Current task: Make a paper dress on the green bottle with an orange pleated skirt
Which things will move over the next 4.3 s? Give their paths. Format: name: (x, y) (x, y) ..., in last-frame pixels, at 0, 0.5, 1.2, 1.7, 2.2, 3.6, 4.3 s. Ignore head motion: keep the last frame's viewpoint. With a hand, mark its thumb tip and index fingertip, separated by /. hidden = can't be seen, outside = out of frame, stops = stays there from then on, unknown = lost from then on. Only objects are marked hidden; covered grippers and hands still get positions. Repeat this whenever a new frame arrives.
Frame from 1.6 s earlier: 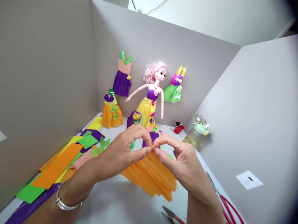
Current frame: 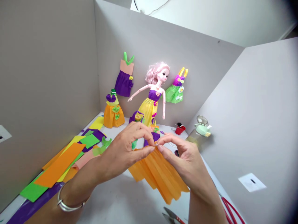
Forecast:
orange pleated paper skirt: (158, 174) (161, 187) (161, 188) (161, 188) (160, 185) (198, 177) (230, 179)
thin white tape backing strip: hidden hidden hidden hidden hidden (156, 132) (175, 139)
left hand: (153, 146)/(154, 149) (154, 145)/(153, 149) (154, 145)/(154, 149) (153, 145)/(155, 149) (153, 145)/(154, 149) (139, 131)/(136, 134) (137, 137)/(136, 140)
right hand: (159, 145)/(157, 148) (157, 147)/(155, 153) (157, 147)/(156, 152) (158, 147)/(156, 152) (157, 147)/(156, 152) (212, 135)/(211, 137) (250, 138)/(245, 144)

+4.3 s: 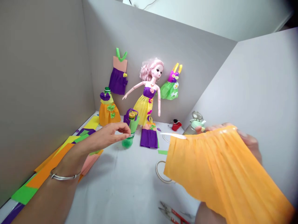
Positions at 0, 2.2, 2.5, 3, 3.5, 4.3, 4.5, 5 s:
orange pleated paper skirt: (219, 171) (217, 166) (189, 167) (145, 174) (121, 157) (110, 143) (113, 151) (127, 145)
thin white tape backing strip: (168, 134) (134, 184) stops
left hand: (130, 135)/(130, 137) (143, 144)/(143, 144) (149, 144)/(143, 147) (153, 149)/(139, 142) (132, 134)/(125, 133) (105, 119)/(98, 117) (108, 124)/(104, 120) (115, 135)/(116, 134)
right hand: (238, 130)/(233, 136) (228, 129)/(223, 136) (181, 129)/(181, 132) (148, 132)/(149, 135) (154, 129)/(152, 127) (142, 138)/(143, 139) (143, 139)/(144, 139) (146, 137)/(148, 137)

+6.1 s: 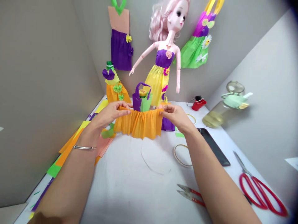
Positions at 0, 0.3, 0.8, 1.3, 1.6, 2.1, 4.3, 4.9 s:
orange pleated paper skirt: (139, 123) (139, 122) (139, 122) (139, 122) (141, 123) (140, 123) hidden (145, 121)
green bottle with purple and green paper bodice: (142, 103) (142, 103) (142, 103) (142, 103) (142, 103) (142, 104) hidden (138, 134)
right hand: (160, 113)/(162, 114) (160, 110)/(161, 110) (157, 107)/(160, 107) (152, 105)/(155, 106) (153, 107)/(155, 108) (150, 107)/(150, 107) (148, 114)/(149, 117) (155, 139)/(152, 131)

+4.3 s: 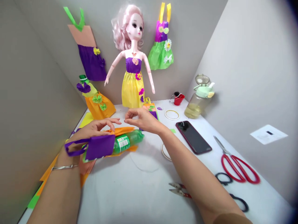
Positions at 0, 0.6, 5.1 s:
orange pleated paper skirt: hidden (126, 127) (124, 142)
green bottle with purple and green paper bodice: hidden (120, 143) (111, 114)
right hand: (125, 121)/(127, 124) (140, 142)/(135, 135) unknown

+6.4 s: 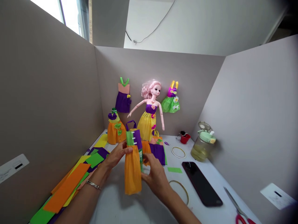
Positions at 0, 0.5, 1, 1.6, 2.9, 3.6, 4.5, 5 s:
orange pleated paper skirt: (133, 170) (129, 173) (135, 182) (127, 165) (125, 167) (124, 173) (122, 177) (122, 176)
green bottle with purple and green paper bodice: (136, 151) (133, 171) (139, 182) (135, 150) (139, 153) (134, 161) stops
left hand: (135, 148)/(139, 141) (138, 172)/(144, 155) (123, 204)/(124, 175) (117, 185)/(129, 171) (121, 141)/(133, 134) (129, 162)/(134, 139) (132, 163)/(136, 141) (132, 161)/(136, 141)
right hand: (142, 170)/(142, 158) (151, 173)/(149, 176) (162, 188)/(162, 191) (170, 178)/(171, 182) (137, 173)/(140, 160) (134, 177)/(136, 163) (143, 164)/(148, 163) (143, 162)/(149, 162)

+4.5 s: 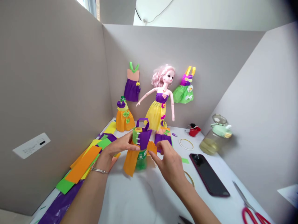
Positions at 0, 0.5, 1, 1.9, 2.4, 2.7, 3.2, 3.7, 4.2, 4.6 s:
left hand: (142, 149)/(146, 130) (142, 148)/(145, 129) (142, 146)/(146, 131) (146, 145)/(146, 128) (148, 146)/(149, 128) (149, 145)/(149, 128) (148, 144)/(149, 128) (149, 144)/(149, 128) (147, 145)/(147, 132) (143, 145)/(144, 133)
right hand: (152, 151)/(156, 151) (152, 150)/(157, 150) (158, 149)/(156, 149) (152, 150)/(151, 152) (150, 150)/(149, 152) (150, 149)/(149, 152) (149, 148)/(152, 149) (152, 146)/(151, 148) (155, 144)/(155, 147) (157, 144)/(157, 146)

